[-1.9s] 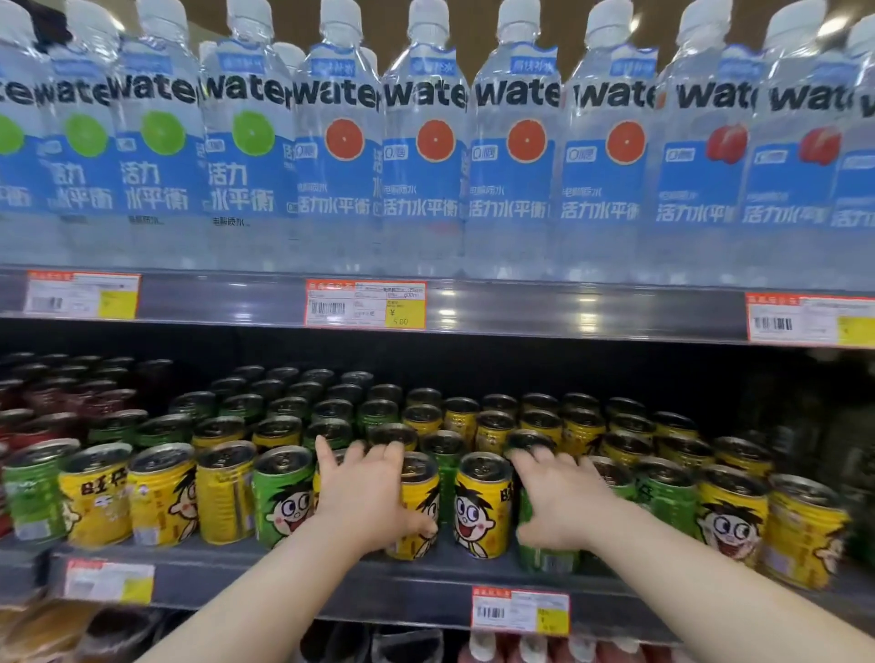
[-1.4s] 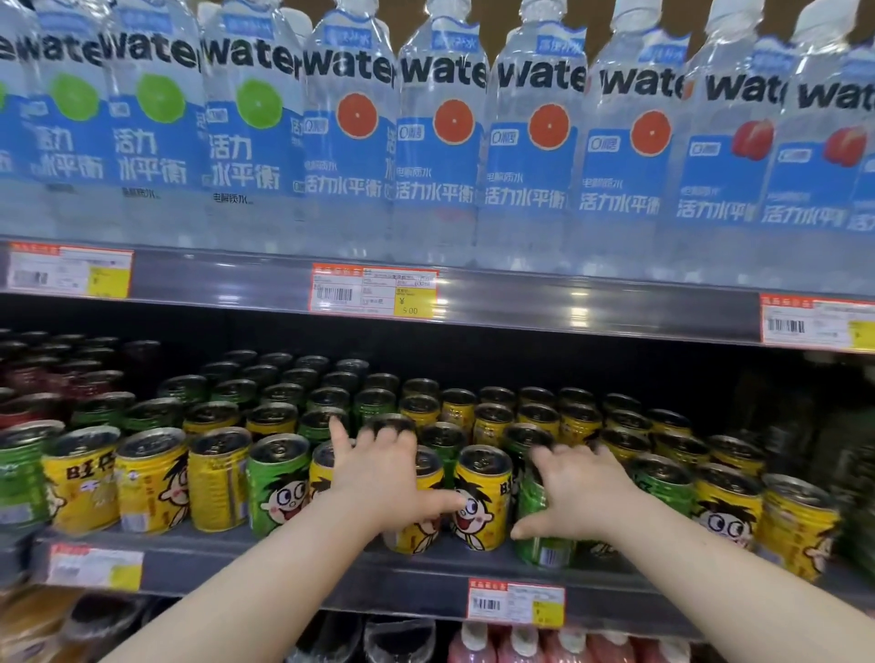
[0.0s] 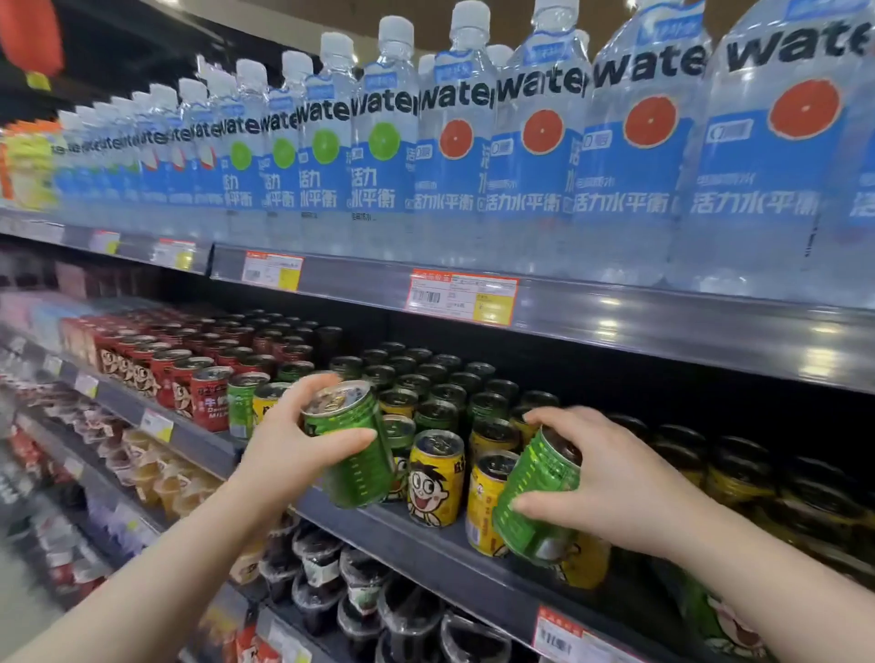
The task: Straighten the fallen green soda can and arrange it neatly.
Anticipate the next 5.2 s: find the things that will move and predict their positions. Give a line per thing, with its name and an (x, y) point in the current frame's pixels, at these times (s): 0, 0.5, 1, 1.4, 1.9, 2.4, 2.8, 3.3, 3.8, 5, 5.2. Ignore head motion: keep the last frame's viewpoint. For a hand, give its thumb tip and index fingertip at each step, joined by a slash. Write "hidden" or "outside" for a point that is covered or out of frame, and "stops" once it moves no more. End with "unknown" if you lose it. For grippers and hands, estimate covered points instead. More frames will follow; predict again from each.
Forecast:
green soda can: (537, 499) (381, 428) (398, 471) (448, 398) (541, 432) hidden hidden hidden (541, 470) stops
green soda can: (349, 444) (279, 444) (307, 425) (303, 422) (326, 436) (336, 434) (375, 416) (477, 473) (443, 473) (387, 446) (370, 440)
yellow cartoon-face can: (436, 477) (436, 477) (436, 477) (436, 477) (436, 477) (433, 460) (473, 387) (662, 493) (635, 554) (637, 544) (637, 544)
green cartoon-face can: hidden hidden hidden hidden hidden hidden hidden hidden (623, 478) (639, 446) (563, 410)
left hand: (382, 434)/(351, 380) (306, 439)/(282, 394) (332, 429)/(325, 384) (316, 430)/(336, 387) (338, 445)/(361, 398) (352, 442)/(367, 396) (391, 427)/(401, 375) (501, 491)/(513, 423) (459, 490)/(475, 428) (406, 464)/(416, 410) (389, 455)/(398, 404)
right hand: (499, 501)/(507, 396) (358, 428)/(385, 368) (366, 473)/(398, 408) (425, 389)/(469, 345) (501, 445)/(538, 404) (435, 440)/(460, 410) (471, 380)/(505, 346) (642, 498)/(637, 421) (618, 564)/(627, 468) (614, 429)/(658, 407) (545, 387)/(585, 363)

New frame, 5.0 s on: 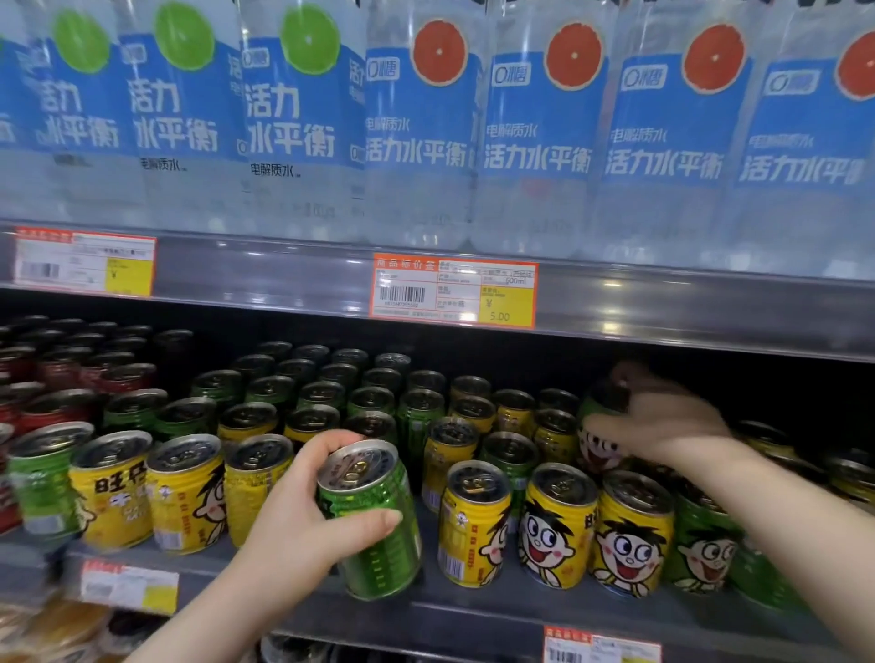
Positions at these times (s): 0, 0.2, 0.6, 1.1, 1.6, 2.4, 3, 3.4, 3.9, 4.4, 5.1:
green soda can: (369, 517) (343, 515) (290, 521) (338, 505) (416, 496) (479, 519) (469, 528) stops
yellow cartoon-face can: (474, 522) (474, 522) (474, 522) (466, 534) (558, 403) (603, 444) hidden hidden hidden hidden hidden
green cartoon-face can: (604, 427) (541, 407) (398, 481) (396, 495) stops
yellow cartoon-face can: (186, 492) (186, 492) (186, 492) (186, 492) (186, 492) (186, 492) (191, 492) (194, 491) (140, 430) (454, 495) (532, 519)
yellow cartoon-face can: (257, 485) (257, 485) (257, 485) (257, 485) (257, 485) (257, 485) (257, 485) (242, 494) (293, 418) (591, 411) (580, 460)
left hand: (397, 532)/(377, 444) (369, 527)/(350, 442) (311, 535)/(297, 444) (367, 517)/(346, 434) (452, 513)/(421, 426) (517, 531)/(478, 462) (278, 476)/(249, 445) (221, 502)/(186, 425) (188, 453)/(161, 371) (507, 530)/(458, 427) (585, 552)/(528, 449)
right hand: (581, 414)/(607, 382) (524, 384)/(547, 349) (374, 478)/(386, 416) (438, 550)/(459, 459) (536, 392)/(583, 339) (597, 456)/(598, 423) (307, 468)/(310, 421) (214, 522)/(263, 436) (273, 413)/(337, 343) (568, 401)/(618, 361) (578, 475)/(564, 418)

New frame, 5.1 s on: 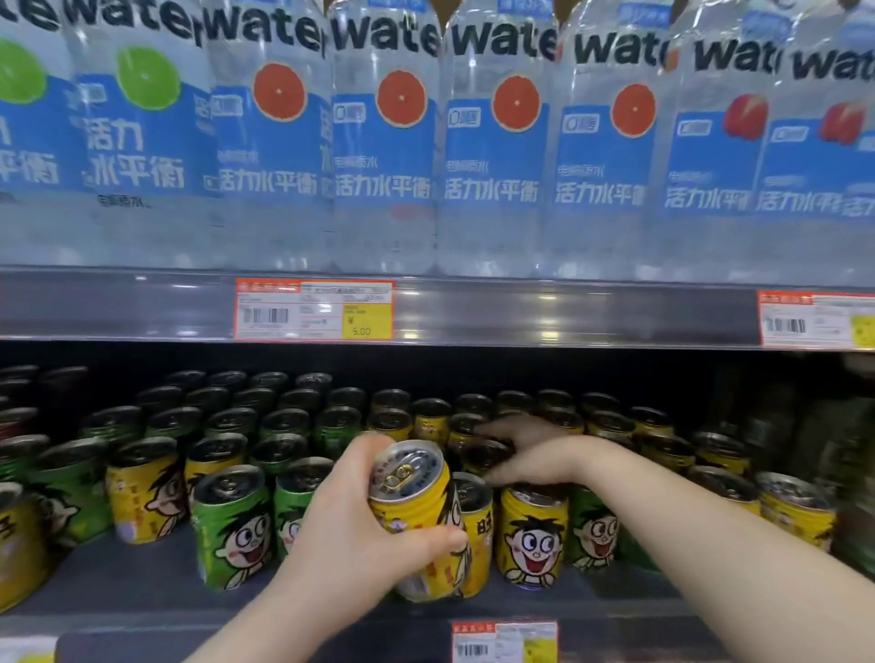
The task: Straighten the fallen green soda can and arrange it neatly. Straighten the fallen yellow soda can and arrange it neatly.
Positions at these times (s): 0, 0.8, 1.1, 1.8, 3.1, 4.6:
yellow cartoon-face can: (417, 519) (597, 519) (622, 520) hidden hidden hidden
green cartoon-face can: (593, 529) (612, 438) (705, 453) (764, 472) (115, 507) (162, 533)
green soda can: (636, 550) (636, 550) (636, 550) (655, 522) (5, 525) (73, 539)
yellow cartoon-face can: (16, 547) hidden hidden hidden hidden (53, 426)
yellow cartoon-face can: (145, 489) hidden hidden hidden hidden (216, 404)
left hand: (463, 543)/(414, 453) (651, 557)/(589, 456) (668, 545)/(603, 452) (699, 506)/(638, 459) (26, 522)/(50, 426) (46, 425)/(16, 349)
right hand: (482, 474)/(472, 420) (585, 472)/(593, 395) (674, 470)/(677, 384) (730, 485)/(732, 395) (71, 539)/(118, 440) (161, 398)/(195, 358)

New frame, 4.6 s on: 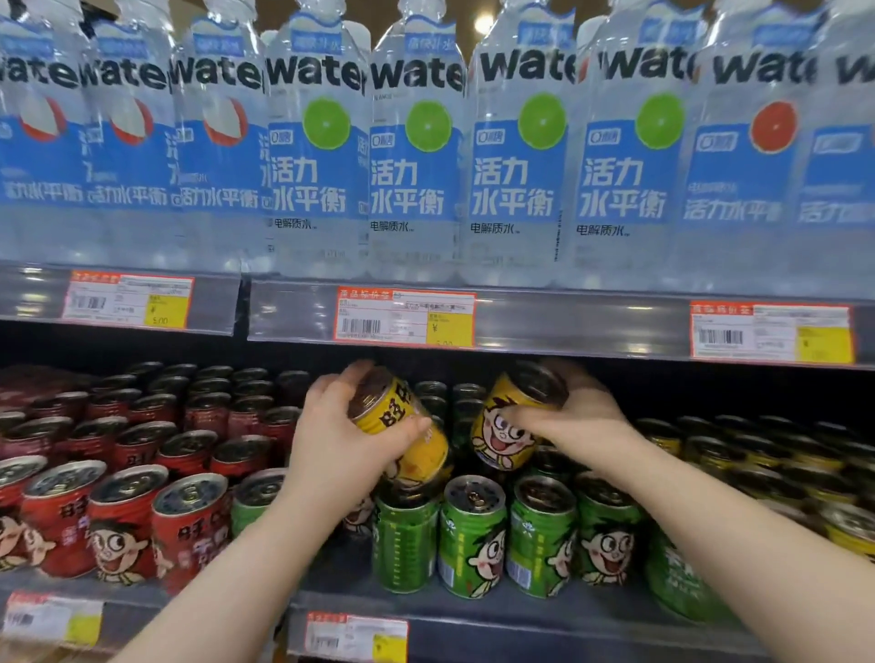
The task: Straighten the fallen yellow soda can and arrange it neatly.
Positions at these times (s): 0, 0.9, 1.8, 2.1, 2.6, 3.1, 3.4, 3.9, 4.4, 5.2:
green soda can: (705, 491) (705, 491) (705, 491) (705, 491) (705, 491) (705, 491) (696, 484) (588, 440) (494, 431) hidden
yellow cartoon-face can: (398, 427) outside outside outside outside hidden hidden hidden hidden hidden
yellow cartoon-face can: (517, 414) outside outside hidden hidden hidden hidden hidden hidden hidden
yellow cartoon-face can: (849, 478) (849, 478) (849, 478) (849, 478) (849, 478) (849, 478) (724, 461) (564, 439) (446, 423) (500, 417)
left hand: (431, 426)/(374, 356) outside outside outside outside/(826, 518) (721, 526)/(635, 514) (555, 523)/(484, 498) (474, 459)/(420, 427) (447, 415)/(411, 380) (503, 412)/(470, 371)
right hand: (498, 406)/(522, 371) outside outside outside outside (723, 494)/(678, 449) (708, 511)/(661, 465) (573, 435)/(558, 372) (480, 431)/(481, 379) (609, 454)/(602, 440)

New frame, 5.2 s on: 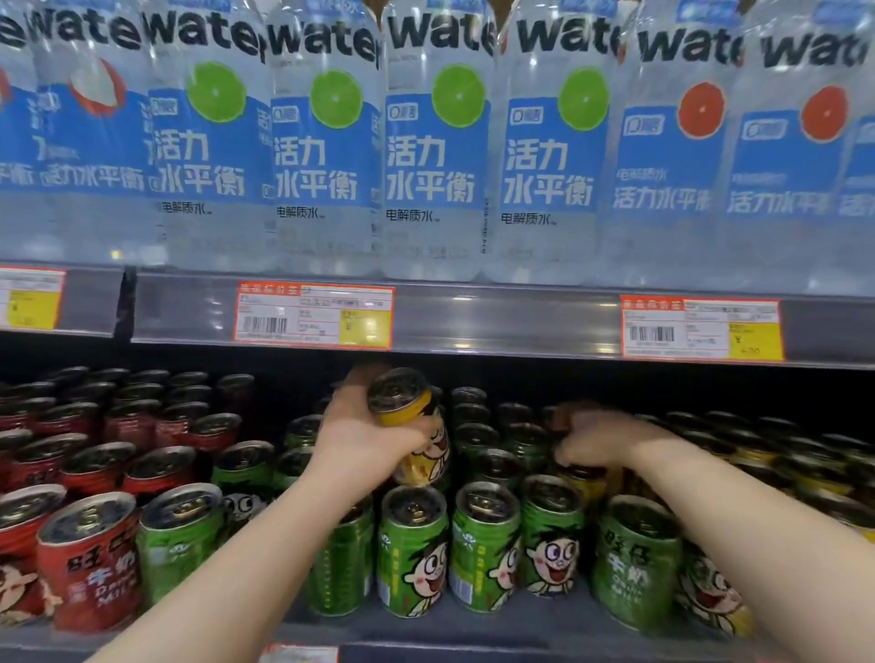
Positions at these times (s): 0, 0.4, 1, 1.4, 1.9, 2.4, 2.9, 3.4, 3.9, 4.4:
green soda can: (636, 561) (636, 561) (636, 561) (636, 561) (617, 575) (619, 585) (621, 577) (632, 579) (610, 568) (610, 568)
yellow cartoon-face can: (410, 427) (557, 431) (640, 438) (743, 449) (782, 444) (654, 454) (645, 529) (683, 439) outside outside
left hand: (443, 416)/(408, 373) (584, 424)/(556, 390) (665, 430)/(639, 390) (748, 486)/(661, 397) (661, 584)/(639, 484) (636, 599)/(674, 513) (656, 606)/(661, 514) (714, 593)/(672, 498) outside outside
right hand: (558, 456)/(553, 441) (611, 487)/(603, 453) (652, 479)/(608, 392) (730, 474)/(722, 393) (758, 456)/(768, 391) (640, 471)/(634, 402) (658, 555)/(620, 463) (690, 466)/(677, 391) outside outside

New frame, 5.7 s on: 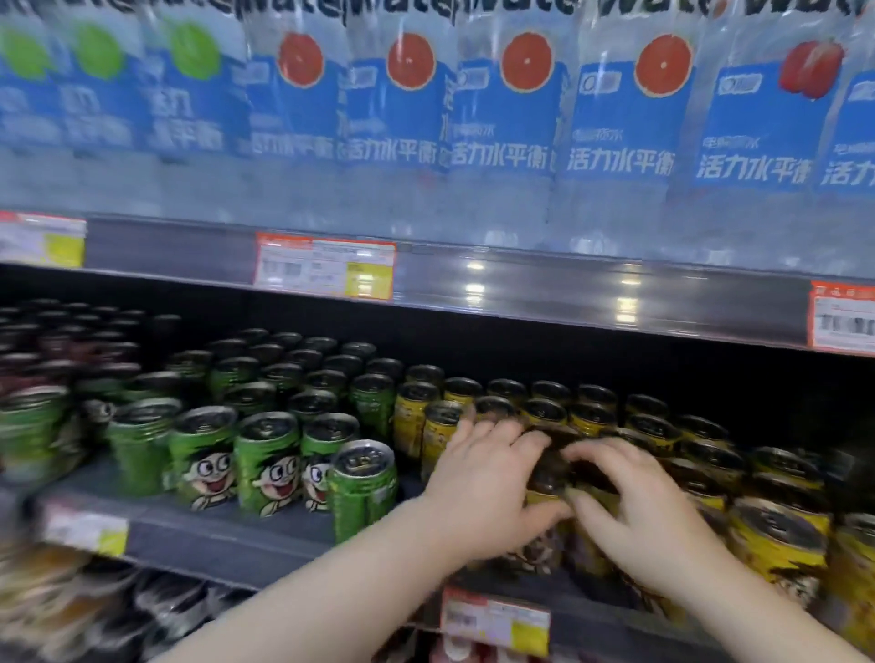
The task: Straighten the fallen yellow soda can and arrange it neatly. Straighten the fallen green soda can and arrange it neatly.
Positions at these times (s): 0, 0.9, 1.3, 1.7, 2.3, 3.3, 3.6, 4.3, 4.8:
green cartoon-face can: (330, 462) (330, 462) (330, 462) (330, 462) (330, 462) (330, 462) (330, 462) (330, 462) (353, 435)
green cartoon-face can: (205, 458) (195, 462) (185, 471) (177, 466) stops
green soda can: (145, 446) (146, 451) (125, 456) stops
left hand: (570, 493)/(550, 419) (133, 461)/(157, 428) (122, 467)/(181, 404) (161, 383)/(180, 352) (211, 410)/(232, 389) (187, 413)/(221, 374) (231, 387)/(252, 365) (261, 423)/(295, 396) (261, 424)/(296, 398)
right hand: (565, 486)/(550, 443) (145, 461)/(190, 382) (147, 479)/(179, 399) (222, 387)/(245, 374) (224, 407)/(267, 382) (236, 408)/(268, 384) (332, 370)/(336, 371) (288, 417)/(352, 402) (344, 439)/(384, 396)

